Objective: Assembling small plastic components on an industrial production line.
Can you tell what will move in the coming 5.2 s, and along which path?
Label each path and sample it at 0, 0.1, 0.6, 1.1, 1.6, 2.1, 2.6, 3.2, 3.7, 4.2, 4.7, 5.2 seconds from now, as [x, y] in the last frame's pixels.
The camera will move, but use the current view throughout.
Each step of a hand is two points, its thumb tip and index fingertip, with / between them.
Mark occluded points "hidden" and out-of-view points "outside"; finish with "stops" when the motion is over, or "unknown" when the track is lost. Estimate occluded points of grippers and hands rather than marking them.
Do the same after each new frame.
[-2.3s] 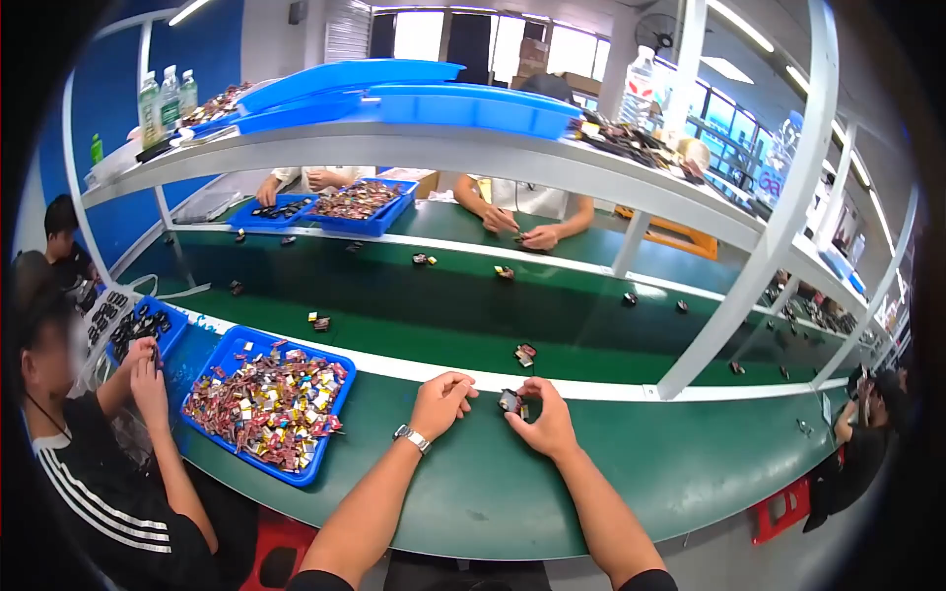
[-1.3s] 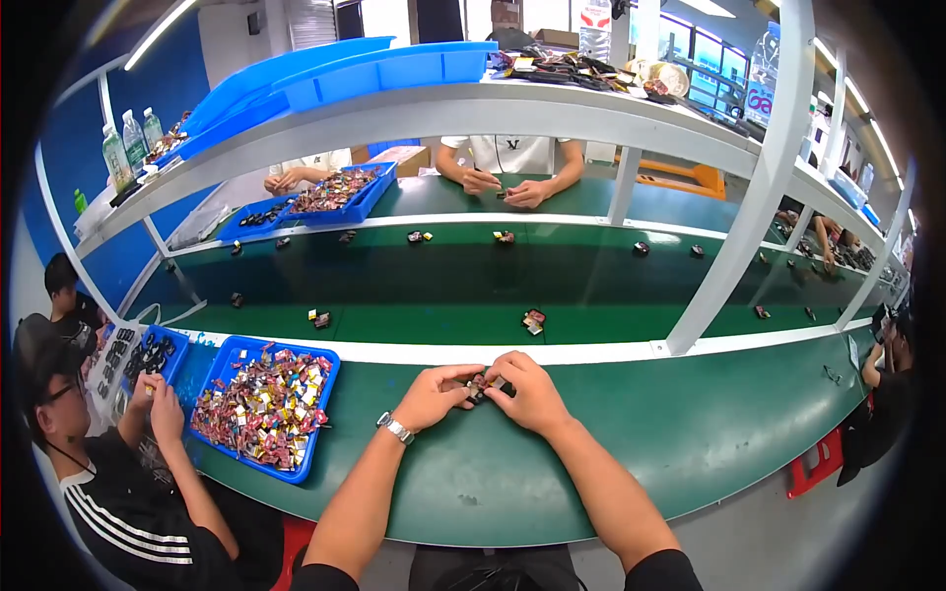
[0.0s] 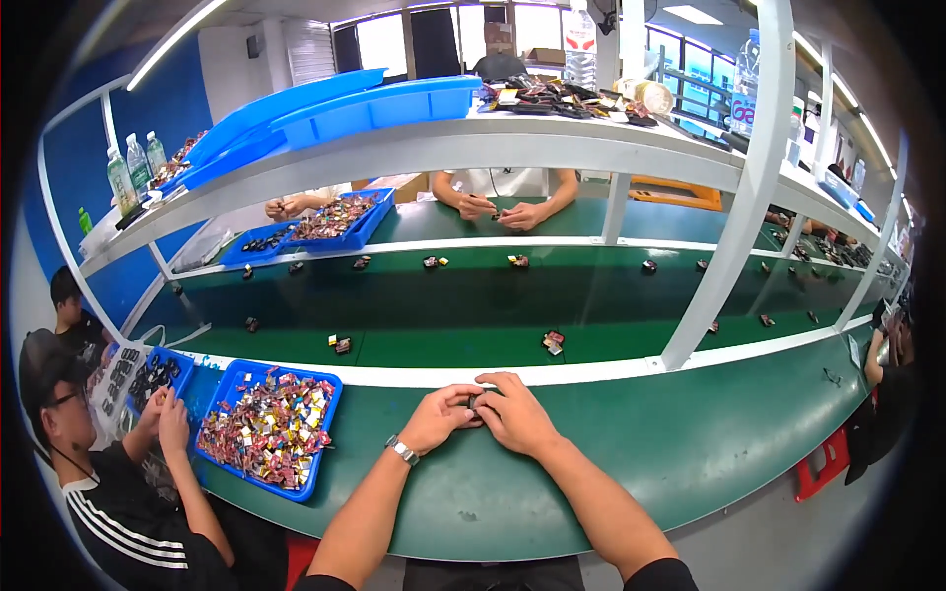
small black plastic component with wires: [473, 409] [474, 410] [473, 409] [470, 408] [466, 406] [466, 403] [468, 403] [468, 405] [468, 407] [473, 412] [478, 405] [520, 342]
left hand: [470, 413]/[480, 392] [468, 410]/[480, 393] [466, 407]/[478, 392] [465, 405]/[475, 392] [461, 403]/[471, 389] [461, 402]/[470, 388] [463, 401]/[473, 387] [463, 401]/[473, 387] [466, 398]/[471, 388] [468, 402]/[473, 393] [460, 395]/[462, 386] [435, 376]/[436, 374]
right hand: [483, 411]/[482, 407] [483, 415]/[482, 410] [479, 412]/[480, 406] [477, 414]/[474, 405] [474, 413]/[471, 401] [472, 411]/[467, 398] [480, 405]/[479, 397] [478, 406]/[475, 397] [476, 405]/[474, 394] [478, 401]/[482, 391] [487, 396]/[492, 386] [518, 335]/[529, 333]

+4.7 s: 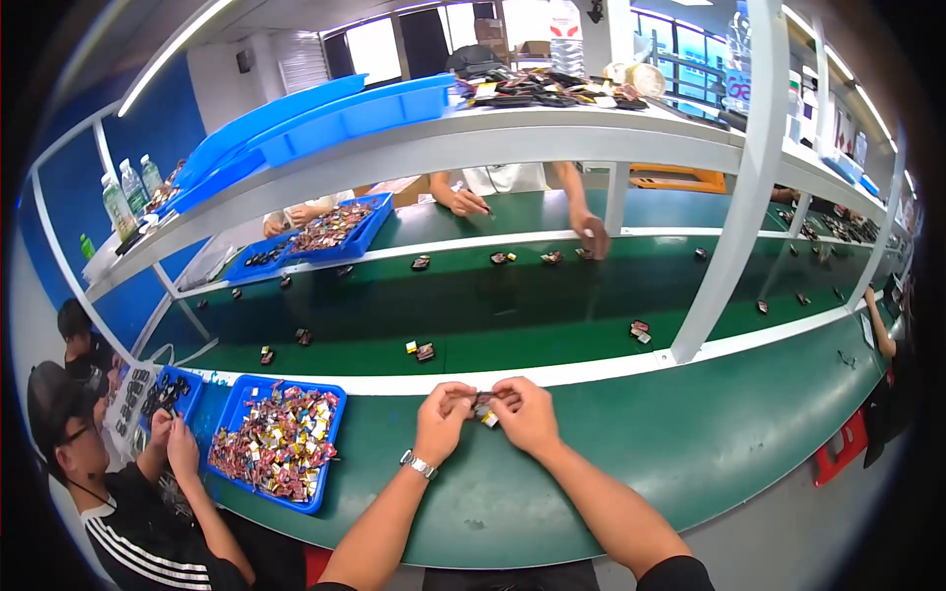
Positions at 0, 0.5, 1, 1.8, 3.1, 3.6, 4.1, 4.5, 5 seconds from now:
small black plastic component with wires: [485, 408] [521, 343] [559, 335] stops
small black plastic component with wires: [423, 352] [423, 352] [427, 353] [473, 430] [481, 425] [479, 423] stops
left hand: [465, 400]/[467, 390] [439, 381]/[441, 378] [435, 377]/[435, 376] [473, 405]/[487, 400] [481, 418]/[491, 398] [477, 412]/[486, 397] stops
right hand: [492, 399]/[498, 389] [522, 335]/[534, 332] [453, 355]/[467, 329] [494, 427]/[483, 401] [492, 423]/[493, 420] [487, 418]/[486, 412] [487, 419]/[482, 410] stops

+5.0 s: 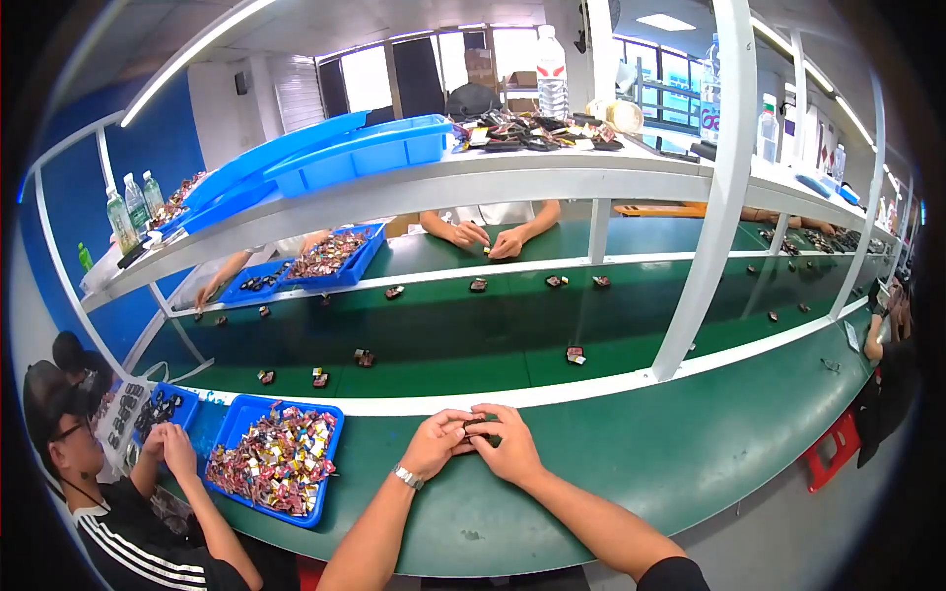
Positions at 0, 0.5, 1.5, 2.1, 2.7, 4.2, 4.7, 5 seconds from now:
small black plastic component with wires: [469, 433] [470, 428] [471, 427] [472, 429] [477, 431] hidden [543, 359] [543, 359]
small black plastic component with wires: [364, 358] [364, 358] [364, 358] [364, 358] [364, 358] [364, 358] [387, 372] [412, 445]
left hand: [464, 430]/[471, 419] [461, 425]/[467, 413] [466, 424]/[470, 413] [467, 425]/[471, 414] [467, 424]/[470, 415] [459, 414]/[458, 413] [451, 413]/[454, 410] [444, 410]/[446, 403]
right hand: [476, 438]/[469, 429] [477, 430]/[472, 420] [479, 431]/[477, 425] [477, 429]/[477, 423] [480, 423]/[480, 411] [473, 370]/[480, 351] [449, 376]/[462, 347] [492, 435]/[498, 396]

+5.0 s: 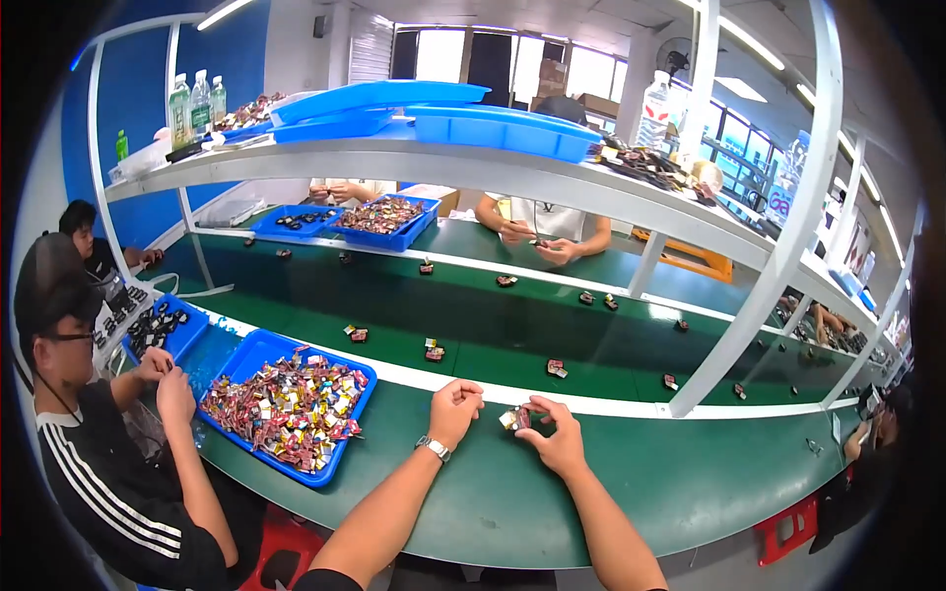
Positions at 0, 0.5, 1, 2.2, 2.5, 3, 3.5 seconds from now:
left hand: [477, 396]/[480, 390] [499, 418]/[508, 401] [500, 418]/[509, 407] stops
right hand: [519, 431]/[535, 395] [518, 432]/[519, 406] [513, 433]/[511, 423] [505, 431]/[503, 422] stops

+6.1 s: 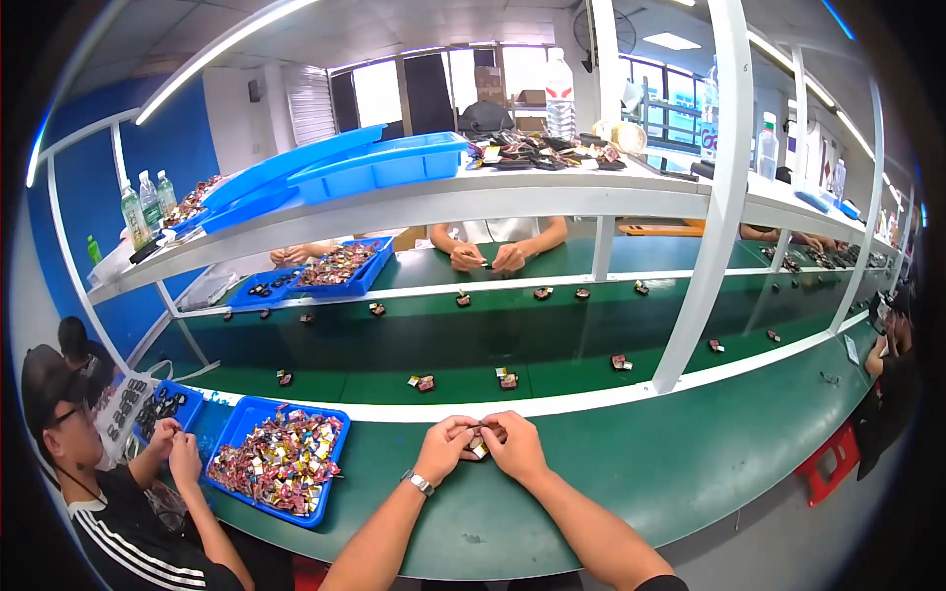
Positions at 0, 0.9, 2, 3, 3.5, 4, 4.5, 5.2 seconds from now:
small black plastic component with wires: [477, 440] [476, 443] [552, 378] stops
small black plastic component with wires: [507, 380] [507, 380] hidden [473, 429] [468, 433] [474, 433] [477, 436] [482, 432]
right hand: [485, 432]/[487, 425] [483, 430]/[485, 422] [521, 375]/[535, 359] [479, 438]/[486, 419] [484, 432]/[483, 425] [489, 440]/[486, 436] [486, 447]/[485, 442] [477, 442]/[476, 435]

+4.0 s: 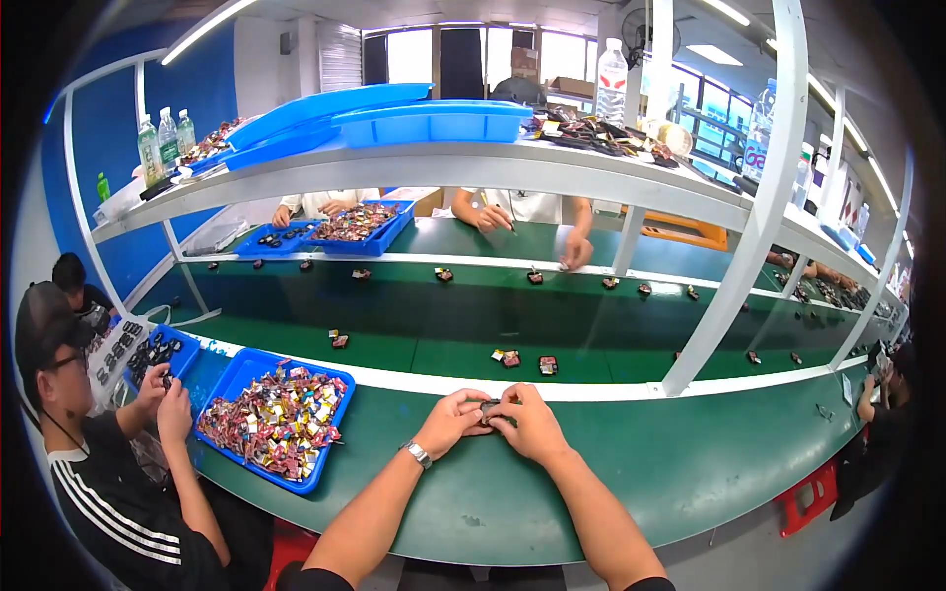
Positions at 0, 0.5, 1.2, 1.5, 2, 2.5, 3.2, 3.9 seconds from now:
right hand: [496, 421]/[495, 416] [493, 428]/[492, 423] [485, 421]/[484, 414] [481, 422]/[479, 412] [478, 419]/[474, 410] [478, 421]/[474, 409] [486, 414]/[487, 403] [486, 413]/[491, 401]

